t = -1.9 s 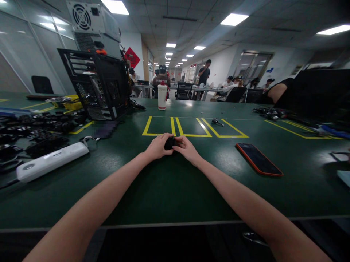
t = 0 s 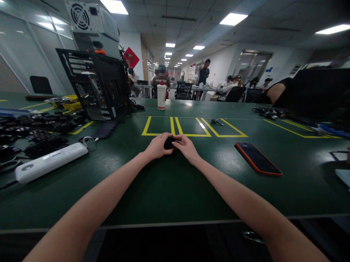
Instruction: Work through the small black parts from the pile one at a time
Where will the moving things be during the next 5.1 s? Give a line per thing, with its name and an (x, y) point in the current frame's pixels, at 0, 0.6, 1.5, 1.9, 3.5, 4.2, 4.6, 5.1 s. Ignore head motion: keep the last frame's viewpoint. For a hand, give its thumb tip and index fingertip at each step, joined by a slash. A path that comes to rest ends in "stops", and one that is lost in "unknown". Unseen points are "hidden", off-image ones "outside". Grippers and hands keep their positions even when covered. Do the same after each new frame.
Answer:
black rounded mouse-like part: (169, 143) (169, 143) (169, 143) (161, 140) hidden hidden (124, 148) (173, 144)
left hand: (173, 150)/(174, 135) (172, 150)/(174, 135) (173, 150)/(174, 135) (167, 144)/(164, 135) unknown
right hand: (174, 143)/(174, 137) (175, 144)/(175, 138) (183, 139)/(181, 135) (178, 145)/(181, 139) unknown

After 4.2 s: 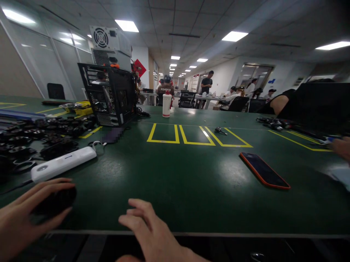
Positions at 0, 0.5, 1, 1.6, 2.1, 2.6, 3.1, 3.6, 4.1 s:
black rounded mouse-like part: hidden (132, 154) (179, 151) stops
right hand: outside/(121, 217) (183, 177)/(178, 168) (182, 151)/(180, 144) (181, 152)/(180, 145) (181, 155)/(180, 148) (181, 153)/(180, 147) (182, 151)/(180, 148) (182, 153)/(180, 148) (181, 156)/(181, 148)

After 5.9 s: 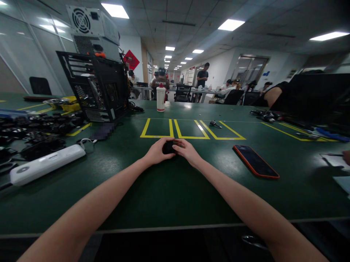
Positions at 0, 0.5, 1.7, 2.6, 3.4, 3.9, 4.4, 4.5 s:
black rounded mouse-like part: (168, 147) (169, 147) (169, 148) (163, 151) stops
left hand: (174, 155)/(175, 140) (174, 155)/(174, 139) (173, 155)/(174, 140) (167, 159)/(169, 143) stops
right hand: (174, 146)/(173, 141) (175, 145)/(174, 142) (174, 147)/(173, 143) (168, 152)/(167, 146) (169, 151)/(169, 148) (168, 153)/(168, 147) stops

